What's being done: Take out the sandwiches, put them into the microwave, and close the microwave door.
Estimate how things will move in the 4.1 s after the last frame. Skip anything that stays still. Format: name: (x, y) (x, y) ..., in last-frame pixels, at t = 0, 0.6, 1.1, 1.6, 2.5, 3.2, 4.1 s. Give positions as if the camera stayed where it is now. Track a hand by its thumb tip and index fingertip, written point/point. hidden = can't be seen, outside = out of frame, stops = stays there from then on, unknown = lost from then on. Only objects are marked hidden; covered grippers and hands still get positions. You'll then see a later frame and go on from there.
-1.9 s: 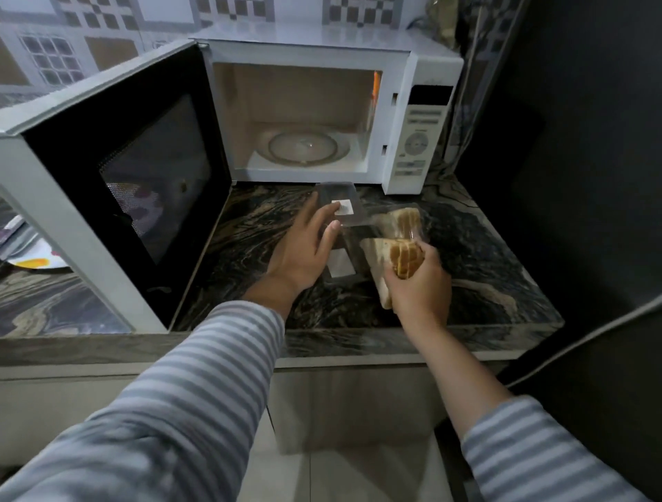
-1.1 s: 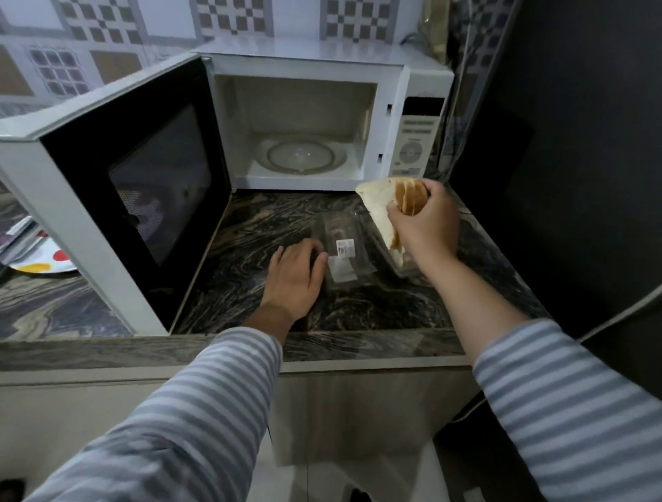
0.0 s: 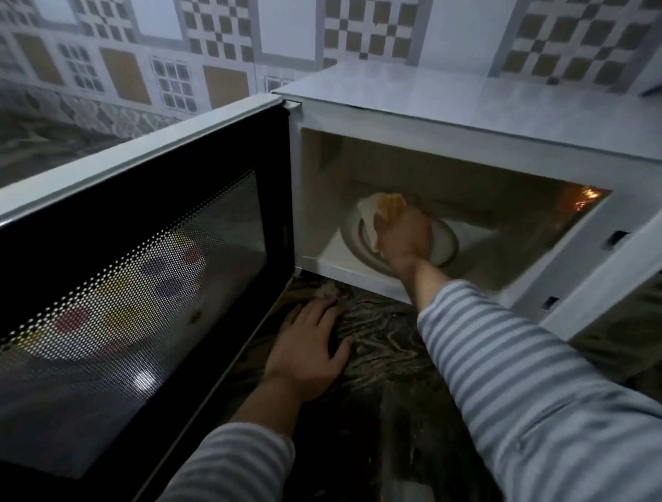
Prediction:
triangular sandwich: (546, 493) (546, 493) (546, 493) (546, 493) (546, 493) (546, 493) outside
clear plastic sandwich box: (532, 500) (532, 500) (532, 500) (536, 471) (554, 501) outside outside
left hand: (352, 338)/(345, 300) (350, 335)/(345, 304) (475, 393)/(461, 390) outside outside outside outside
right hand: (376, 210)/(400, 206) (401, 224)/(416, 222) (543, 410)/(508, 382) outside outside outside outside

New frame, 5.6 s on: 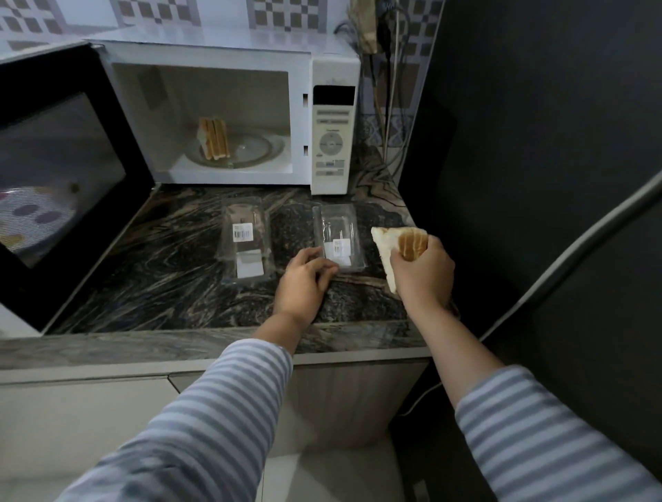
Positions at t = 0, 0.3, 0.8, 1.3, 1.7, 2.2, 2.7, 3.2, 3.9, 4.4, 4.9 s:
triangular sandwich: (399, 250) (383, 209) (294, 169) (263, 142) (249, 133) stops
left hand: (331, 268)/(333, 269) (336, 236)/(332, 228) (204, 198)/(208, 195) (209, 214)/(204, 200) (206, 212)/(204, 194) (207, 214)/(205, 196) (209, 194)/(213, 201) (237, 250)/(220, 222) (240, 275)/(227, 246) (242, 216)/(236, 201) (325, 234)/(318, 222)
right hand: (395, 246)/(412, 244) (376, 204)/(394, 200) (276, 162)/(297, 161) (246, 134)/(264, 132) (238, 127)/(248, 129) (230, 126)/(253, 128) (238, 167)/(253, 164) (261, 235)/(272, 223) (266, 278)/(266, 256) (295, 220)/(293, 205) (365, 241)/(368, 233)

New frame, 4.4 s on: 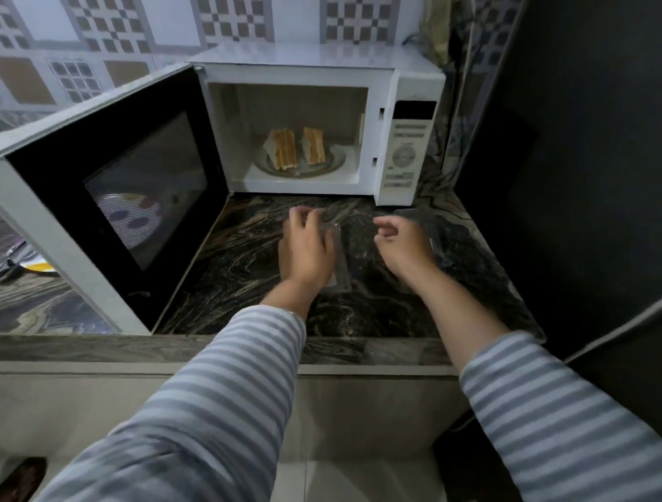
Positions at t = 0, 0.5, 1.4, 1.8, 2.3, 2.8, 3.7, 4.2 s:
clear plastic sandwich box: (333, 259) (333, 259) (333, 259) (345, 238) (336, 242) (278, 147) (276, 29) (272, 31)
clear plastic sandwich box: (429, 236) (419, 245) (398, 250) (395, 247) (391, 243) (359, 157) (335, 35) (334, 33)
left hand: (329, 229)/(322, 214) (405, 248)/(395, 235) (379, 277)/(382, 265) (355, 244)/(345, 223) (348, 252)/(325, 212) (304, 165)/(267, 114) (295, 24)/outside outside
right hand: (379, 234)/(374, 219) (442, 256)/(443, 248) (411, 280)/(412, 261) (392, 235)/(418, 211) (377, 238)/(412, 212) (344, 151)/(389, 114) (316, 16)/outside (309, 5)/outside

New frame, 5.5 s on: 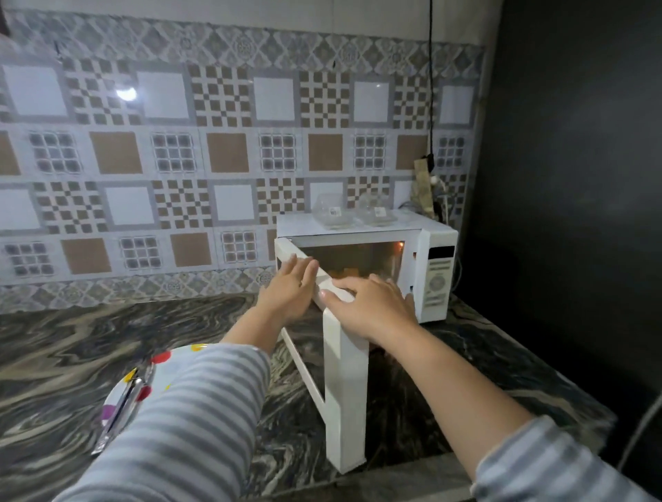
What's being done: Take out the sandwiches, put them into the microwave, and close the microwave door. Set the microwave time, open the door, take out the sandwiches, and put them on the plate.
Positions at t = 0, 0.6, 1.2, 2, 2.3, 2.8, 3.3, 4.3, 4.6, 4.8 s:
microwave door: (316, 347) (356, 303) (347, 287) (350, 284) (350, 282) (357, 278) stops
left hand: (317, 262)/(313, 256) (379, 254)/(362, 236) (384, 245)/(364, 224) (388, 245)/(369, 223) (385, 243)/(366, 222) (398, 284)/(387, 255) (432, 350)/(405, 333) stops
right hand: (322, 287)/(332, 276) (413, 254)/(414, 233) (409, 239)/(414, 219) (404, 239)/(406, 222) (404, 239)/(406, 223) (425, 276)/(426, 248) (437, 319)/(438, 295) (442, 309)/(441, 279) (444, 312)/(440, 286) (441, 334)/(436, 318)

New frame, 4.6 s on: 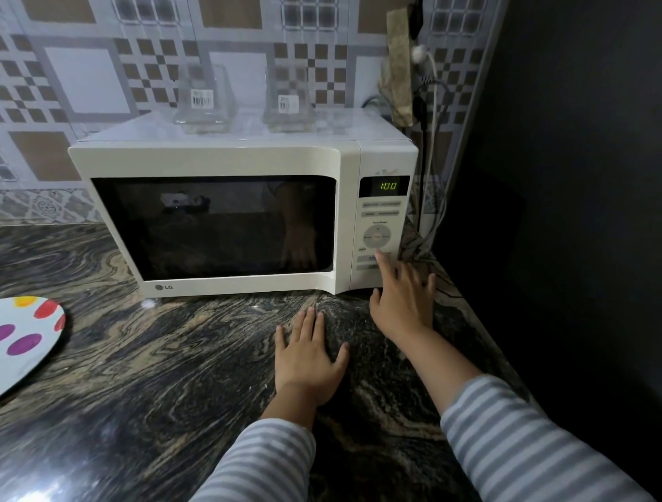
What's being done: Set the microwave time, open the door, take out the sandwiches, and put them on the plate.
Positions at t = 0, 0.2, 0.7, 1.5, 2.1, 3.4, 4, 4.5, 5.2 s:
left hand: (345, 338)/(318, 304) (344, 338)/(318, 304) (341, 338)/(317, 304) (341, 337)/(317, 305) (342, 337)/(318, 304) (346, 238)/(306, 184) (342, 181)/(300, 126) (351, 184)/(305, 133) (350, 190)/(305, 140)
right hand: (377, 284)/(380, 242) (366, 316)/(369, 288) (362, 334)/(362, 310) (361, 334)/(362, 310) (370, 311)/(379, 277) (381, 193)/(386, 160) (368, 134)/(364, 137) (365, 135)/(361, 127) (365, 135)/(360, 131)

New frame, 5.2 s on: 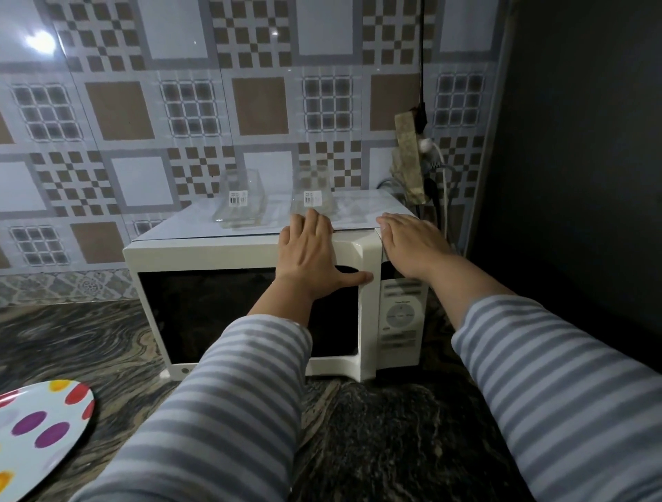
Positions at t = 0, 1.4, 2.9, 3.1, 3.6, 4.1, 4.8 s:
microwave door: (251, 311) (165, 422) (72, 436) stops
polka-dot plate: (25, 433) (25, 433) (25, 433) (25, 433) (22, 455) outside outside
left hand: (373, 276)/(329, 230) (133, 337)/(151, 288) outside outside outside outside unknown
right hand: (383, 224)/(378, 217) (143, 382)/(226, 315) outside/(16, 456) outside/(50, 434) outside/(50, 435) outside unknown

